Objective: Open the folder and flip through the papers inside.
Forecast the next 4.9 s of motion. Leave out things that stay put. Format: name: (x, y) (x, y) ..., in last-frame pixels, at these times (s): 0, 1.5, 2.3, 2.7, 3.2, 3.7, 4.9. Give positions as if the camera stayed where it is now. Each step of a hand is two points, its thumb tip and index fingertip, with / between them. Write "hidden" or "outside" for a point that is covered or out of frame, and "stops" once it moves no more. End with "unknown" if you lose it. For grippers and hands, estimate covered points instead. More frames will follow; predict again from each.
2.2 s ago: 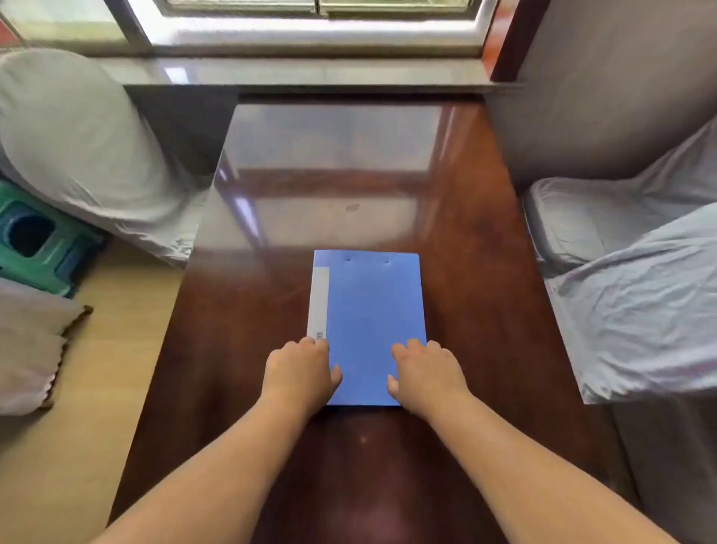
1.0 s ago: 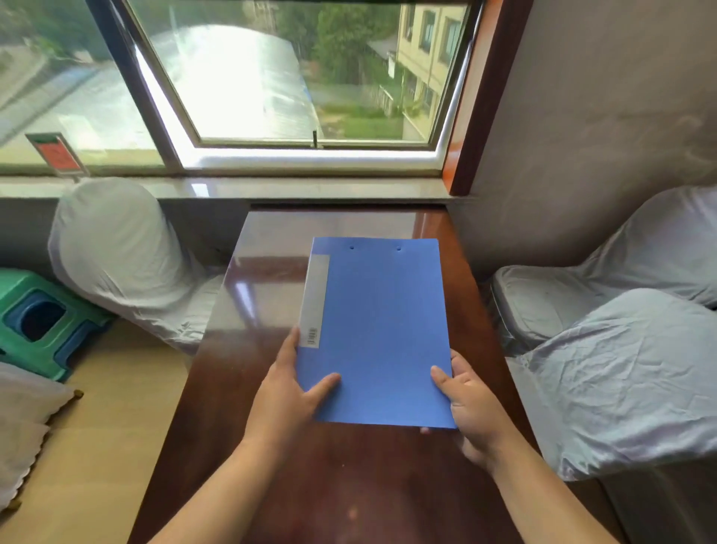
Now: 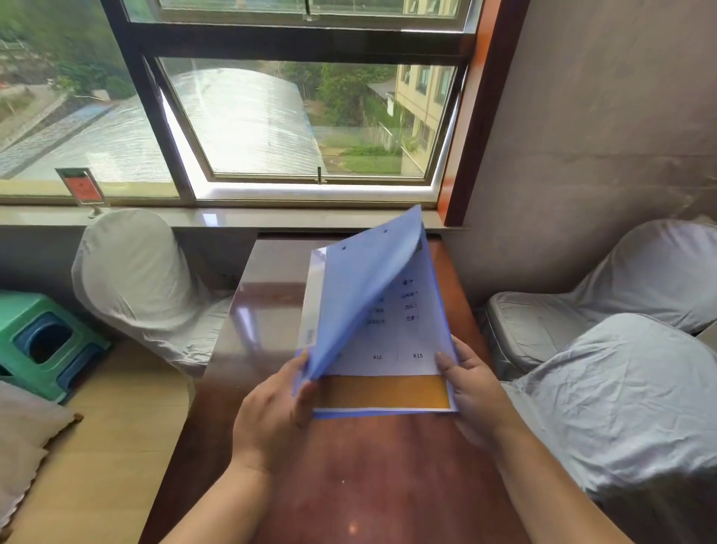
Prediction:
blue folder: (373, 323) (314, 305) (319, 309) (323, 303) (315, 298) (322, 294) (316, 290)
drink menu pages: (387, 337) (373, 297) (378, 301) (383, 297) (376, 292) (385, 292) (337, 287)
left hand: (314, 379)/(313, 367) (394, 397)/(384, 358) (381, 396)/(378, 387) (375, 403)/(376, 383) (415, 394)/(409, 361) (381, 364)/(379, 371) (433, 393)/(426, 340)
right hand: (434, 351)/(424, 334) (436, 335)/(416, 326) (445, 337)/(423, 332) (449, 333)/(427, 327) (443, 334)/(420, 326) (454, 329)/(434, 322) (447, 323)/(422, 315)

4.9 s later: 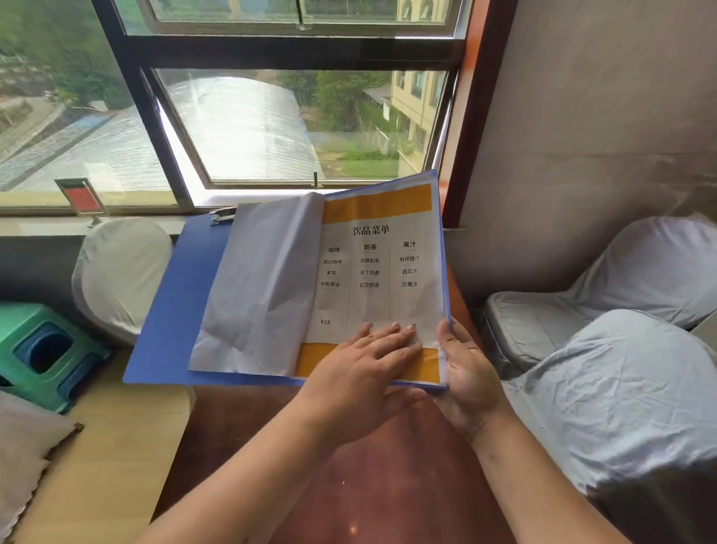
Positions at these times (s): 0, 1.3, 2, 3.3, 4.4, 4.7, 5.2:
blue folder: (311, 292) (323, 293) (317, 282) (330, 265) (321, 269) (314, 267) (303, 266)
drink menu pages: (330, 288) (343, 284) (331, 276) (343, 252) (336, 263) (332, 265) (324, 250)
left hand: (425, 389)/(418, 338) (305, 325)/(302, 343) (279, 321)/(288, 297) (241, 302)/(241, 317) (245, 326)/(263, 335) (233, 317)/(263, 330) (275, 315)/(280, 308)
right hand: (439, 321)/(414, 313) (450, 323)/(434, 307) (446, 318)/(435, 297) (469, 298)/(445, 284) (467, 302)/(443, 287) (461, 306)/(439, 292) (449, 298)/(430, 280)

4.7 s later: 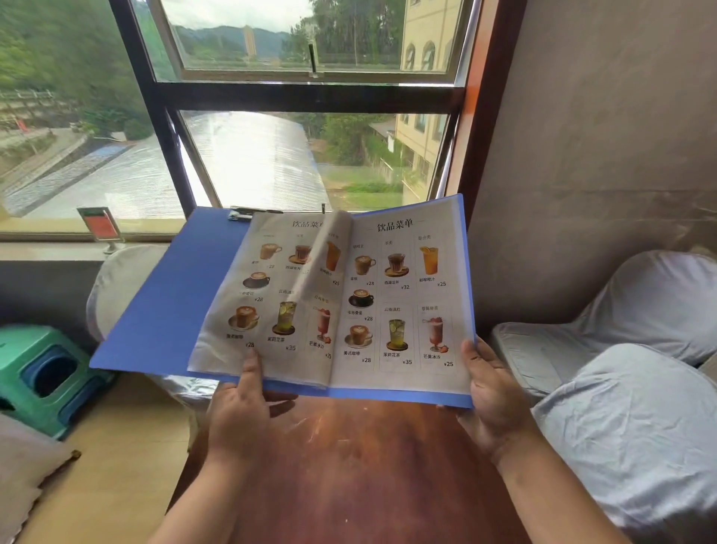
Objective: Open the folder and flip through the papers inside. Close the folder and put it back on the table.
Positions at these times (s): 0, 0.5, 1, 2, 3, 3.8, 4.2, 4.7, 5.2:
blue folder: (325, 301) (315, 299) (327, 293) (379, 300) (393, 487) outside outside outside outside
drink menu pages: (342, 298) (335, 285) (340, 289) hidden hidden hidden hidden hidden hidden
left hand: (248, 347)/(275, 360) (289, 346)/(293, 340) (290, 348)/(294, 351) (313, 349)/(311, 346) (340, 538)/(326, 542) outside outside outside outside
right hand: (465, 340)/(444, 326) (453, 332)/(435, 314) (458, 326)/(443, 317) (447, 333)/(428, 325) outside/(436, 533) outside outside outside outside

